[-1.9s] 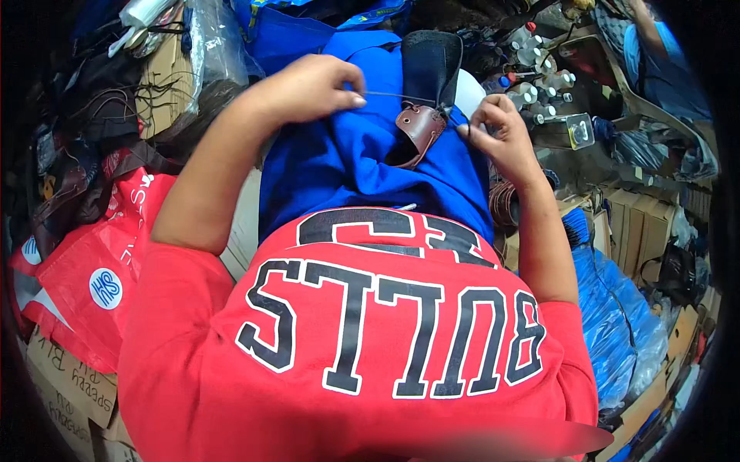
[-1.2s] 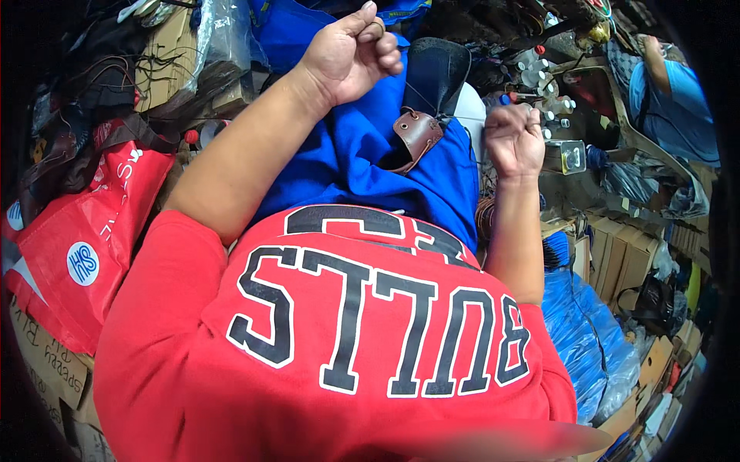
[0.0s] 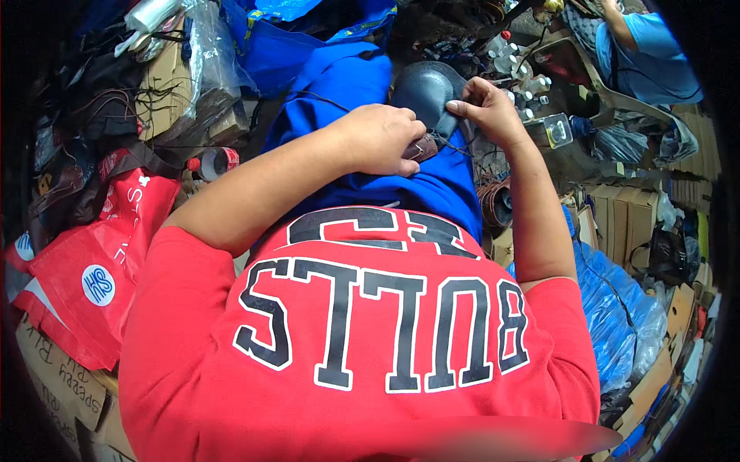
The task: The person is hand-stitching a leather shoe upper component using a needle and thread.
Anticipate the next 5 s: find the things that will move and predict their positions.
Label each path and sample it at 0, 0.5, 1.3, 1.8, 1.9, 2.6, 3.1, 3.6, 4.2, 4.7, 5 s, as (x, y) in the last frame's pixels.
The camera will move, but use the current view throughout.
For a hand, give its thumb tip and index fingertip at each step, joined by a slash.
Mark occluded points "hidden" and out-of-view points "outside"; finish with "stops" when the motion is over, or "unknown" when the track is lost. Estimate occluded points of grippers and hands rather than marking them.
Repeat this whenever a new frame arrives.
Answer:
black and brown leather shoe upper: (425, 106) (432, 120) (421, 114) stops
black stitching thread: (445, 143) (445, 143) (445, 143) (445, 143) (445, 143) (405, 106) (415, 119) (425, 122) (426, 123) (429, 122) (419, 115)
metal sewing needle: hidden hidden (445, 126) (448, 128) (445, 125) (431, 124) stops
left hand: (406, 163)/(407, 137) (445, 115)/(449, 88) (433, 107)/(448, 103) (422, 113)/(451, 104) (421, 113)/(450, 104) (330, 44)/(327, 39) (390, 110)/(398, 108) (402, 108)/(415, 109) (404, 110)/(414, 111) (415, 113)/(425, 113) (389, 113)/(400, 109)
right hand: (446, 108)/(462, 103) (443, 141)/(455, 145) (457, 137)/(453, 128) (457, 134)/(448, 123) (452, 132)/(443, 122) (452, 147)/(438, 126) (449, 150)/(436, 128) (467, 139)/(439, 122) (461, 137)/(439, 121) (457, 137)/(436, 120) (452, 141)/(440, 123)

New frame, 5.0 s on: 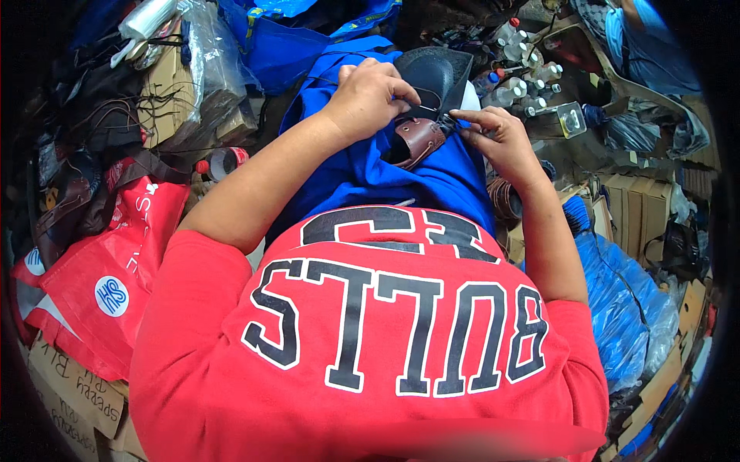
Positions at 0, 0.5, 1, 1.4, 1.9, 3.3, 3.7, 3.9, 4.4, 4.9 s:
black stitching thread: (431, 107) (432, 109) (441, 118) (439, 110) (467, 119) (425, 102) (420, 90) (439, 106) (432, 100) (439, 115)
metal sewing needle: (446, 115) (441, 116) (436, 117) (425, 106) hidden hidden hidden hidden hidden hidden
metal sewing needle: (425, 109) (426, 110) (447, 118) (458, 117) hidden hidden hidden hidden hidden hidden
left hand: (401, 107)/(412, 102) (412, 108)/(418, 103) (432, 121)/(432, 111) (412, 109)/(409, 101) (423, 107)/(427, 102) (311, 83)/(307, 79) unknown
right hand: (467, 135)/(453, 116) (459, 131)/(451, 112) (450, 121)/(448, 111) (469, 122)/(470, 120) (500, 127)/(501, 130) (507, 149)/(500, 136) (641, 231)/(642, 226) (559, 170)/(562, 148) (491, 117)/(495, 127) (553, 144)/(548, 141)

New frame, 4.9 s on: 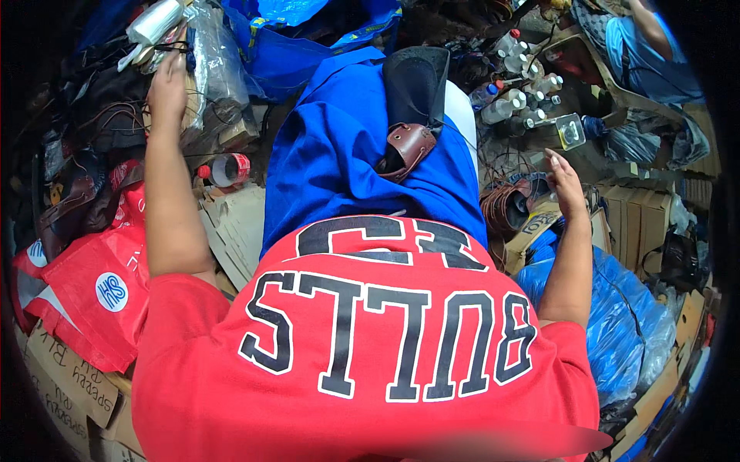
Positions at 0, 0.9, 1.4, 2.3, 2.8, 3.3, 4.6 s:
black stitching thread: (434, 127) (437, 127) (433, 125) (435, 123) (414, 101) (435, 130) (440, 127)
left hand: (188, 59)/(179, 56) (433, 116)/(441, 107) (421, 119)/(442, 118) (406, 116)/(417, 99) (356, 41)/(360, 42) (318, 40)/(326, 51) (437, 101)/(443, 88)
right hand: (549, 157)/(545, 153) (454, 128)/(450, 121) (455, 140)/(446, 130) (455, 130)/(459, 124) (521, 101)/(509, 103) (519, 139)/(506, 151) (465, 131)/(457, 121)

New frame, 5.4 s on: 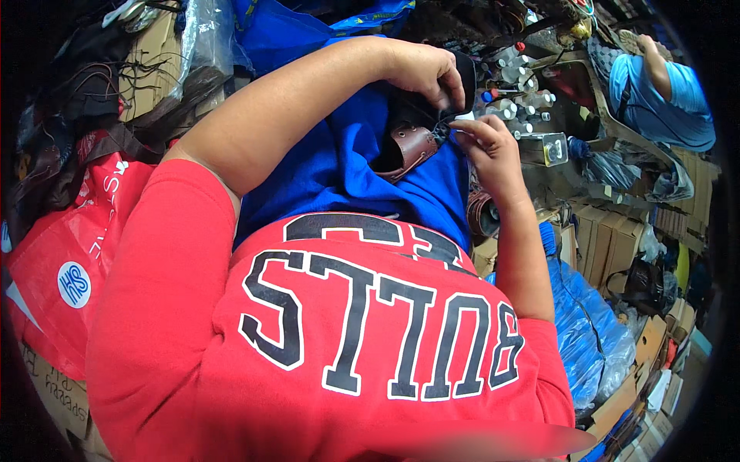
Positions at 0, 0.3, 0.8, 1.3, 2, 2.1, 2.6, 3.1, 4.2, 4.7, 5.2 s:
black stitching thread: (438, 133) (438, 133) (425, 112) (432, 119) (436, 127) (430, 119) (435, 126) (442, 130) (449, 121) (412, 101) (417, 106)
left hand: (436, 110)/(458, 109) (429, 113)/(459, 108) (394, 103)/(409, 99) (406, 106)/(419, 108) (413, 110)/(427, 110) (404, 114)/(419, 108) (423, 120)/(421, 111) (410, 108)/(412, 106) (422, 117)/(422, 113) (312, 62)/(308, 61) (262, 64)/(267, 53)
right hand: (461, 138)/(455, 126) (457, 132)/(452, 122) (452, 148)/(445, 129) (461, 134)/(446, 121) (452, 137)/(442, 121) (450, 138)/(443, 120) (442, 127)/(444, 122) (466, 147)/(468, 143) (474, 130)/(473, 127) (512, 132)/(511, 133) (513, 168)/(510, 149)

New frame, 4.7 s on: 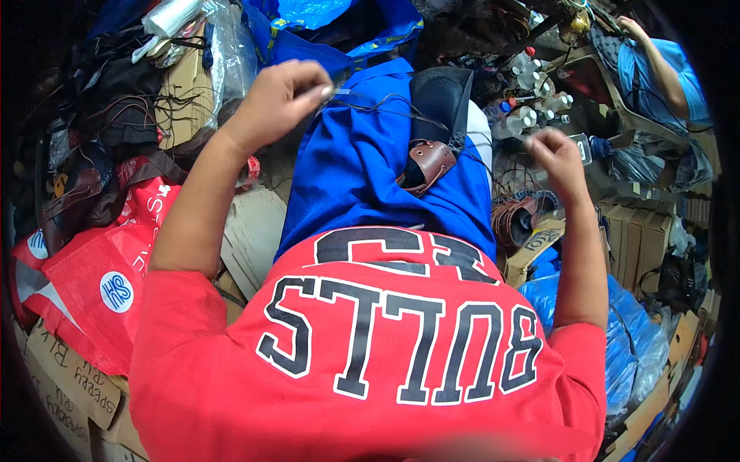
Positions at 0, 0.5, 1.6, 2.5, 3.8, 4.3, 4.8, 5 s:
black stitching thread: (428, 120) (435, 129) (436, 127) (460, 141) (463, 136) (471, 131) (456, 138) (472, 154)
left hand: (333, 92)/(329, 92) (289, 96)/(292, 86) (309, 87)/(295, 98) (452, 131)/(449, 114) (433, 119)/(446, 88) (402, 47)/(388, 81) (344, 45)/(345, 57) (430, 162)/(417, 125)
right hand: (526, 139)/(527, 140) (533, 174)/(528, 156) (524, 156)/(532, 158) (478, 135)/(475, 129) (475, 137)/(474, 127) (536, 111)/(515, 110) (518, 165)/(523, 143) (488, 118)/(493, 75)

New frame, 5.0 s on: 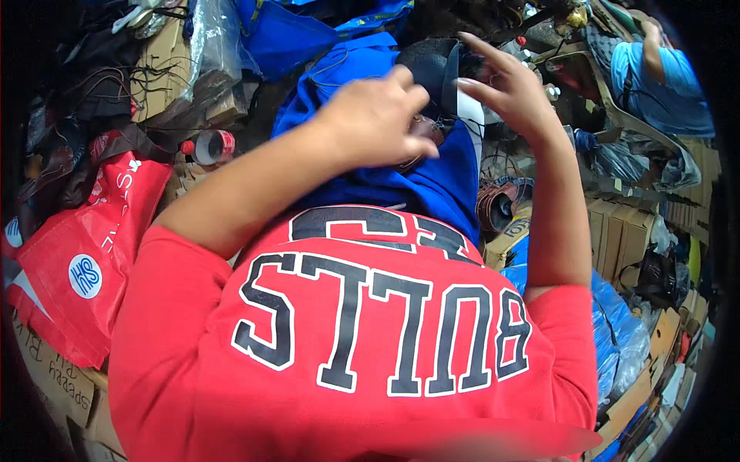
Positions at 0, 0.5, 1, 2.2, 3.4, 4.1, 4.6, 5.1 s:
black and brown leather shoe upper: (428, 98) (458, 112) (432, 112) stops
left hand: (414, 137)/(402, 98) (432, 145)/(436, 137) (393, 121)/(404, 115) (447, 97)/(446, 83) (449, 105)/(461, 96) (446, 111)/(464, 105) (425, 103)/(448, 69) (418, 98)/(418, 91)
right hand: (476, 97)/(484, 56) (496, 121)/(503, 115) (470, 125)/(468, 133) (467, 111)/(473, 103) (482, 138)/(473, 125) (476, 131)/(466, 119) (459, 108)/(473, 86) (453, 111)/(470, 84)

